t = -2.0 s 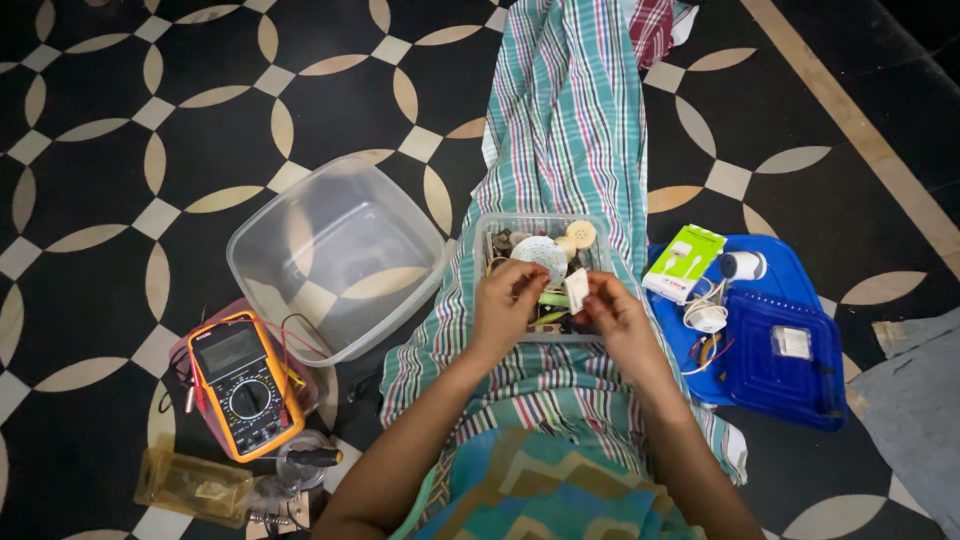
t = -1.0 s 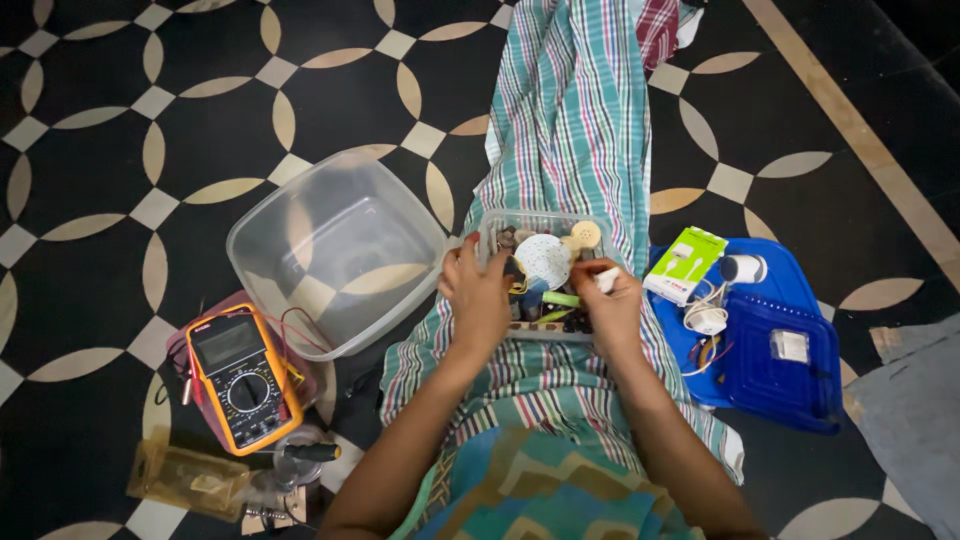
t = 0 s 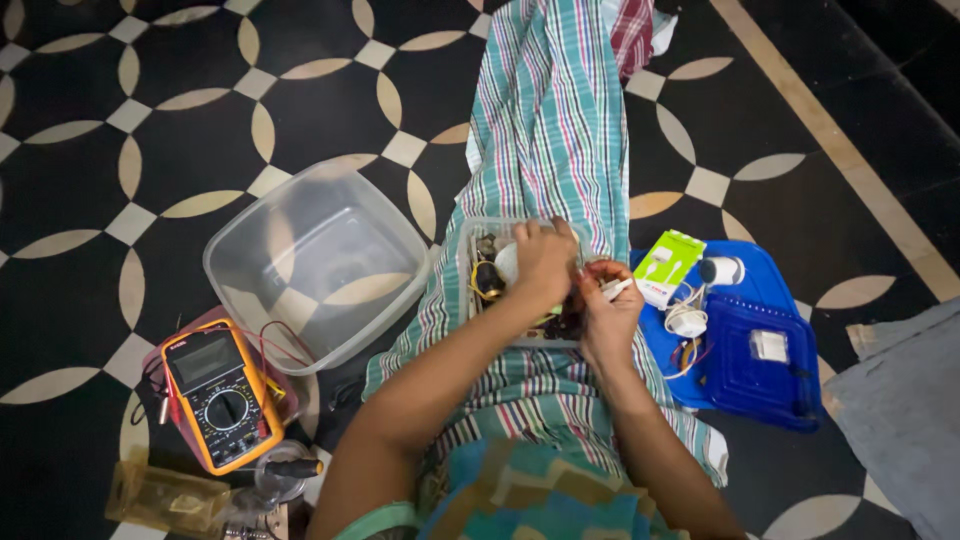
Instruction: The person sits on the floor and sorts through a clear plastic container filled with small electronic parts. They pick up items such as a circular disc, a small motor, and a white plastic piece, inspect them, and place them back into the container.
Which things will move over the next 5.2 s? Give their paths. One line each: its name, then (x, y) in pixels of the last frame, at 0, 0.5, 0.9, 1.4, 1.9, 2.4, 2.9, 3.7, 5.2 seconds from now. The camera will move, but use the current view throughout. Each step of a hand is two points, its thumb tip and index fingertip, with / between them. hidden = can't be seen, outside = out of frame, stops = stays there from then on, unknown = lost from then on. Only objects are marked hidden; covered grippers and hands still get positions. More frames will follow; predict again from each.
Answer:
small white plastic piece: (617, 288) (615, 287) (610, 286) (590, 284) (585, 284) (572, 290) (542, 304) stops
round cream plastic disc: (573, 237) (573, 239) (527, 241) (517, 251) (538, 249) (542, 255) (504, 248) (542, 254) (501, 241)
left hand: (565, 253)/(555, 225) (567, 247)/(563, 229) (532, 261)/(525, 226) (531, 262)/(526, 229) (545, 269)/(540, 228) (543, 273)/(546, 242) (523, 268)/(533, 264) (532, 268)/(531, 231) (481, 237)/(508, 237)
right hand: (583, 274)/(595, 269) (580, 275)/(584, 273) (576, 274)/(582, 267) (562, 279)/(565, 270) (557, 273)/(558, 269) (555, 272)/(561, 273) (556, 276)/(555, 253) (567, 267)/(560, 265) (569, 271)/(569, 255)

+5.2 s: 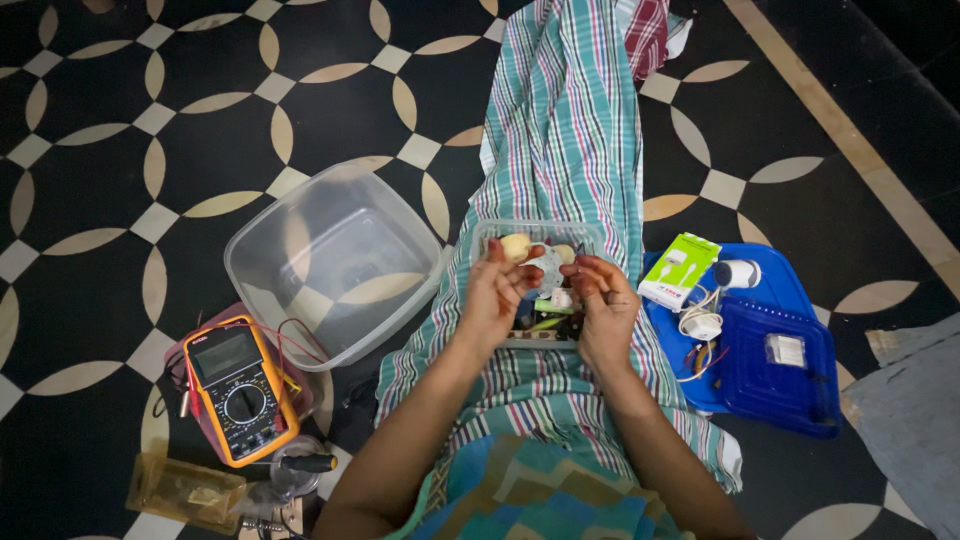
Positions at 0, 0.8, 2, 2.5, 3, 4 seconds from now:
round cream plastic disc: (516, 246) (526, 249) (559, 266) (556, 263) (561, 268) (563, 268)
left hand: (496, 242)/(522, 242) (515, 249)/(517, 246) (554, 281)/(549, 245) (553, 278)/(548, 245) (550, 286)/(555, 252) (553, 288)/(562, 253)
right hand: (583, 276)/(583, 260) (564, 282)/(562, 269) (581, 273)/(577, 271) stops

